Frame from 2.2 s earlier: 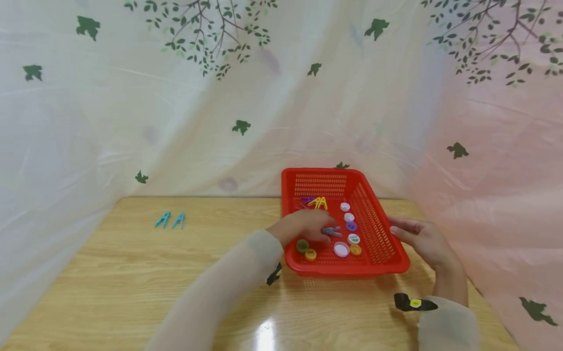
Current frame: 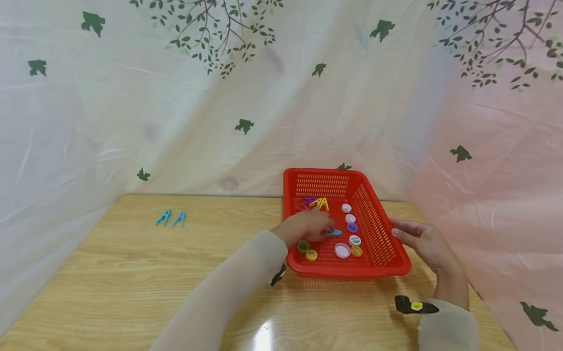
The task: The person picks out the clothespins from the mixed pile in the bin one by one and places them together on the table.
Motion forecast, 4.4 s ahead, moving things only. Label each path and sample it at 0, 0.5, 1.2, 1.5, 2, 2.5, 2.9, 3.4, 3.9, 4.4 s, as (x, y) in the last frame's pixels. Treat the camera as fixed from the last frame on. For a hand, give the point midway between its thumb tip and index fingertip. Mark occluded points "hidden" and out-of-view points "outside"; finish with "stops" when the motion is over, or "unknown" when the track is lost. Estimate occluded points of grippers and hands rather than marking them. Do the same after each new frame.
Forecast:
light blue clothespin: (334, 233) (334, 234) (334, 233) (334, 234) (333, 233) (328, 233) (329, 232) (332, 229) (336, 221) (343, 220)
left hand: (331, 239) (331, 238) (328, 240) (328, 239) (334, 240) (331, 242) (332, 242) (336, 237) (340, 227) (343, 222)

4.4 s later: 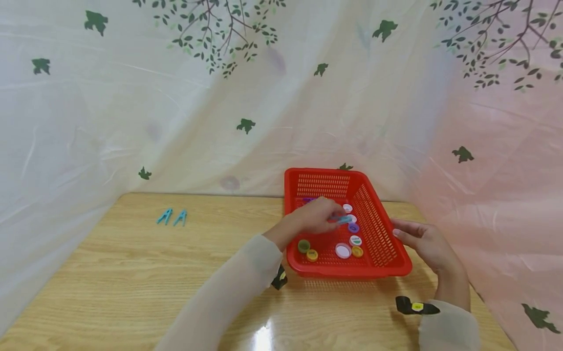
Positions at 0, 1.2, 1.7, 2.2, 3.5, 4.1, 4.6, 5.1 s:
light blue clothespin: (344, 220) (306, 200) (281, 198) (256, 199) (221, 203) (206, 205) (200, 209) (199, 213)
left hand: (344, 222) (306, 204) (282, 202) (256, 202) (222, 205) (208, 207) (204, 211) (202, 213)

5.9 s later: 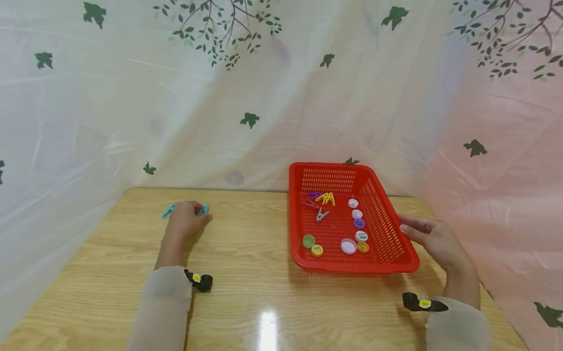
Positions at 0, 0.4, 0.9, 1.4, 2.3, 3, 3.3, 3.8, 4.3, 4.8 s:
left hand: (208, 212) (209, 211) (209, 212) (211, 197) (251, 186) (290, 190) (304, 196) (322, 205) (324, 210) (318, 216)

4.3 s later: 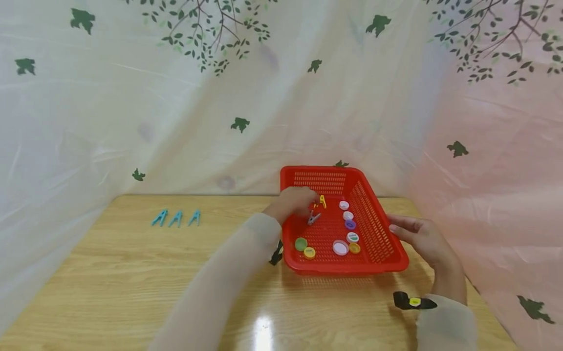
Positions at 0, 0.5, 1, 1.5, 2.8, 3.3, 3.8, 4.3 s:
pale gray clothespin: (313, 217) (314, 218) (317, 226) (317, 226) (319, 229) (319, 229) (320, 229) (327, 217)
left hand: (315, 212) (310, 219) (315, 223) (317, 224) (316, 226) (314, 230) (315, 229) (324, 219)

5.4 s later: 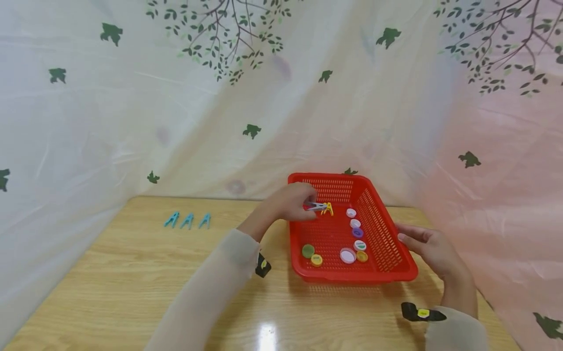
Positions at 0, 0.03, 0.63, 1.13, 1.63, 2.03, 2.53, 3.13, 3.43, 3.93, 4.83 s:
pale gray clothespin: (317, 207) (316, 207) (284, 201) (258, 203) (242, 208) (233, 209) (228, 212) (226, 212) (225, 213) (222, 217) (222, 221)
left hand: (314, 209) (313, 209) (281, 205) (256, 208) (241, 213) (233, 214) (230, 216) (228, 217) (227, 218) (226, 222) (224, 224)

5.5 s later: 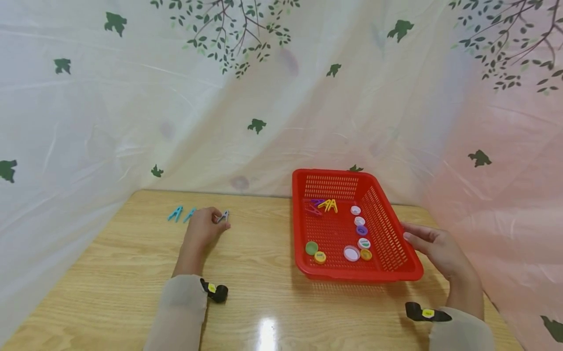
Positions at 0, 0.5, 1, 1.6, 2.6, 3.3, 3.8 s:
left hand: (226, 220) (226, 220) (225, 219) (224, 217) (244, 202) (273, 191) (297, 186)

